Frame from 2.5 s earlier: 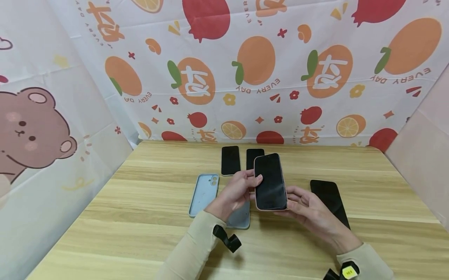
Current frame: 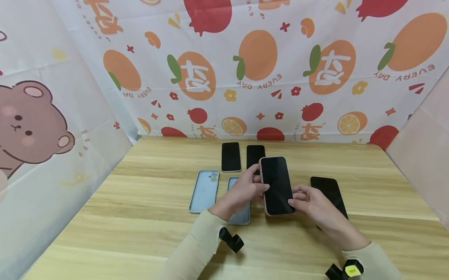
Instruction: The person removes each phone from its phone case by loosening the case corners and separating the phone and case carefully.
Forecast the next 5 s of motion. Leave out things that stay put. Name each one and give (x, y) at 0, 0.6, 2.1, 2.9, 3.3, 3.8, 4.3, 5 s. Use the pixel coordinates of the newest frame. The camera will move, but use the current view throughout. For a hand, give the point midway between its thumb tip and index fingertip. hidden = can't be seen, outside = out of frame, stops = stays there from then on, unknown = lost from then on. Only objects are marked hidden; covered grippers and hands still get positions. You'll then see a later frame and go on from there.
smartphone with black screen: (277, 185) (289, 174) (286, 162) (289, 165) stops
pink phone case: (275, 187) (269, 180) (272, 207) (272, 213) (278, 213) stops
large black smartphone: (330, 196) (330, 196) (330, 196) (330, 196) (330, 196) (330, 196) (330, 196) (339, 210)
black phone case: (330, 197) (330, 197) (330, 197) (330, 197) (330, 197) (330, 197) (330, 197) (339, 210)
left hand: (257, 176) (249, 166) (256, 197) (257, 197) (259, 197) (274, 191) (294, 194) (307, 199)
right hand: (276, 198) (290, 184) (284, 165) (287, 166) (288, 165) (304, 168) (320, 179) (327, 190)

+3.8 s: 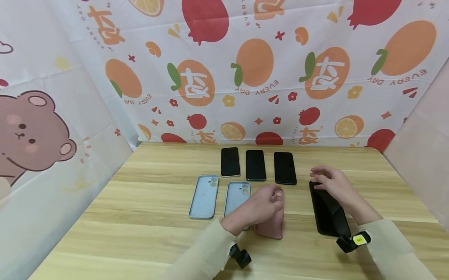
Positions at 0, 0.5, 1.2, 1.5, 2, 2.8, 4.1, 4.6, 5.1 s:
large black smartphone: (328, 208) (328, 208) (330, 209) (330, 209) (328, 210) (318, 210) (302, 211) (302, 209) (295, 198)
black phone case: (328, 209) (328, 209) (330, 209) (330, 210) (327, 212) (318, 211) (302, 212) (302, 210) (295, 200)
left hand: (272, 194) (293, 197) (305, 201) (305, 201) (312, 204) (301, 199) (288, 198) (287, 197) (280, 187)
right hand: (302, 171) (317, 182) (325, 192) (324, 192) (315, 196) (314, 183) (315, 187) (316, 187) (299, 186)

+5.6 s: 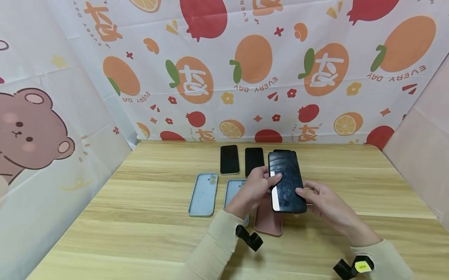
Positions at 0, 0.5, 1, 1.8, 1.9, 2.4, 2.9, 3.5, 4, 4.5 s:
large black smartphone: (287, 181) (286, 182) (285, 180) (283, 179) (283, 179) (282, 178) (283, 180) (287, 180) (299, 185) (306, 183)
black phone case: (287, 183) (286, 183) (285, 182) (285, 180) (285, 180) (285, 180) (285, 182) (286, 182) (295, 189) (298, 190)
right hand: (283, 188) (287, 190) (287, 190) (286, 189) (286, 188) (287, 192) (288, 190) (289, 187) (301, 191) (310, 188)

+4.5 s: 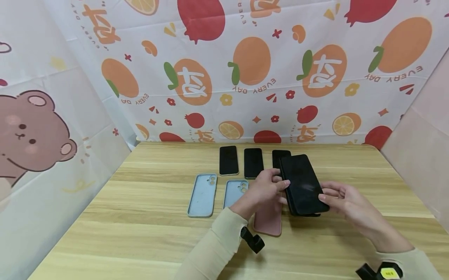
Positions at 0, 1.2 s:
large black smartphone: (304, 184) (319, 173)
black phone case: (296, 191) (307, 218)
left hand: (273, 175) (288, 198)
right hand: (309, 189) (318, 178)

